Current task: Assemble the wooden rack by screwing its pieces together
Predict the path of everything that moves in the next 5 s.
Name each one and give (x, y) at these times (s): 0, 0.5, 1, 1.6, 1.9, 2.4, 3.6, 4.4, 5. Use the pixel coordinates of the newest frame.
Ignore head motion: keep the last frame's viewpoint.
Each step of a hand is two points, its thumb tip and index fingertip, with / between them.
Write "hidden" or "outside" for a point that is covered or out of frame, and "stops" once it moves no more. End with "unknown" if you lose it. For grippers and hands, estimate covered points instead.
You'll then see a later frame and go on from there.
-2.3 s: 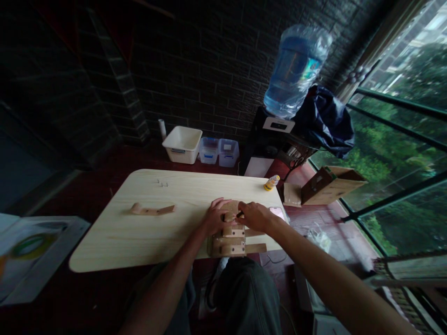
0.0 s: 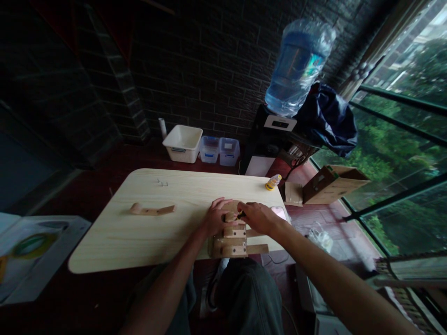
wooden rack with hooks: (230, 233) (231, 233) (231, 233) (230, 232) (231, 232) (229, 232) (232, 236) (233, 236) (234, 243)
left hand: (235, 224)/(235, 217) (236, 224)/(235, 217) (236, 224)/(235, 217) (236, 225)/(235, 216) (236, 225)/(235, 216) (235, 224)/(235, 217) (234, 229)/(231, 221) (236, 230)/(233, 220) (236, 237)/(232, 224)

